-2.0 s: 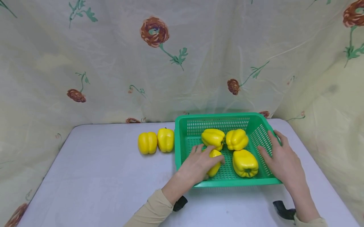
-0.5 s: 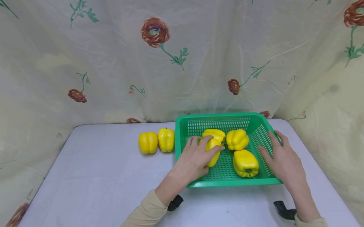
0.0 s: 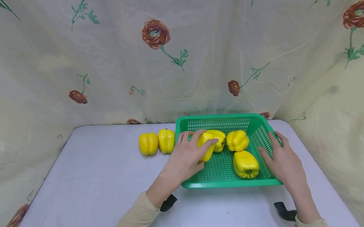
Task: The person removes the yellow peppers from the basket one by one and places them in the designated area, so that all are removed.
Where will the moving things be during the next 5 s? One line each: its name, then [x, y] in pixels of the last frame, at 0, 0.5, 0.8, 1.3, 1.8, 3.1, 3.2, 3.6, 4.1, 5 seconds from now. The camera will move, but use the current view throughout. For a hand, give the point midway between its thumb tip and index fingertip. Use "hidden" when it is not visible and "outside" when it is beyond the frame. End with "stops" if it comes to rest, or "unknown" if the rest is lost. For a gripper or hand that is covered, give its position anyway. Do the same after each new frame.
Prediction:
yellow bell pepper: [204, 146] [188, 142] [178, 140] [162, 139] [149, 140] [128, 144] stops
left hand: [212, 148] [199, 143] [190, 142] [174, 140] [162, 140] [141, 141] stops

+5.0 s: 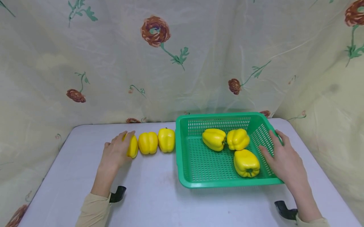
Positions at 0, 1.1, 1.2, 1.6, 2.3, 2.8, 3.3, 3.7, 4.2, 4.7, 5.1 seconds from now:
left hand: [141, 143] [153, 140] [156, 140] [167, 137] [195, 141] [204, 144] [211, 144] [214, 148] [214, 146] [213, 144] [216, 147]

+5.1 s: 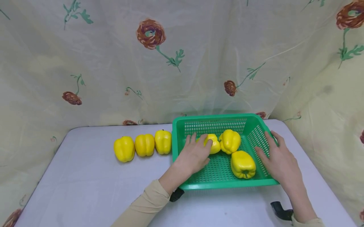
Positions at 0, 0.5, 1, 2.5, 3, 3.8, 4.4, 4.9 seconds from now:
yellow bell pepper: [209, 144] [210, 149] [209, 153] [205, 155] [204, 153] [197, 147] [186, 144] [172, 142]
left hand: [212, 148] [212, 146] [213, 149] [208, 149] [209, 151] [201, 144] [188, 142] [175, 140]

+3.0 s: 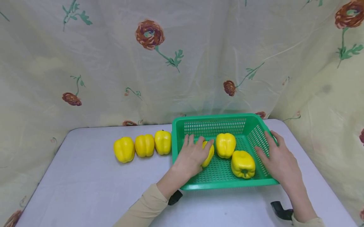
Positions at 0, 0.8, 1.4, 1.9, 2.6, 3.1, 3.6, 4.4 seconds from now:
yellow bell pepper: [204, 153] [197, 147] [185, 144] [172, 142] [160, 152] [162, 162] stops
left hand: [209, 151] [200, 144] [188, 142] [175, 140] [166, 150] [170, 158] [173, 159] [174, 159]

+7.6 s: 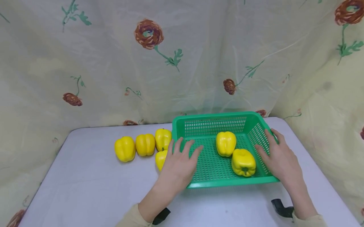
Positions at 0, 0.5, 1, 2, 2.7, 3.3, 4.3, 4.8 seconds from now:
yellow bell pepper: [243, 163] [243, 163] [243, 163] [240, 163] [234, 164] [229, 164] [223, 162] [224, 162]
left hand: [201, 150] [217, 155] [233, 158] [241, 158] [230, 158] [233, 160] [226, 158] [227, 159]

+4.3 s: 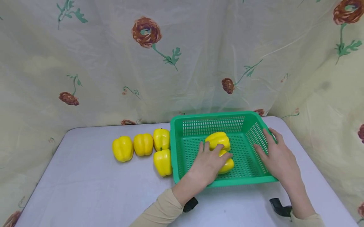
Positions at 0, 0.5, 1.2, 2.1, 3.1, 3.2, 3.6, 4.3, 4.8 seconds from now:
yellow bell pepper: [222, 162] [222, 162] [219, 161] [216, 161] [197, 155] [192, 154] [186, 154] [176, 152] [161, 150]
left hand: [224, 157] [226, 158] [221, 155] [219, 156] [201, 151] [197, 150] [192, 151] [181, 149] [168, 148]

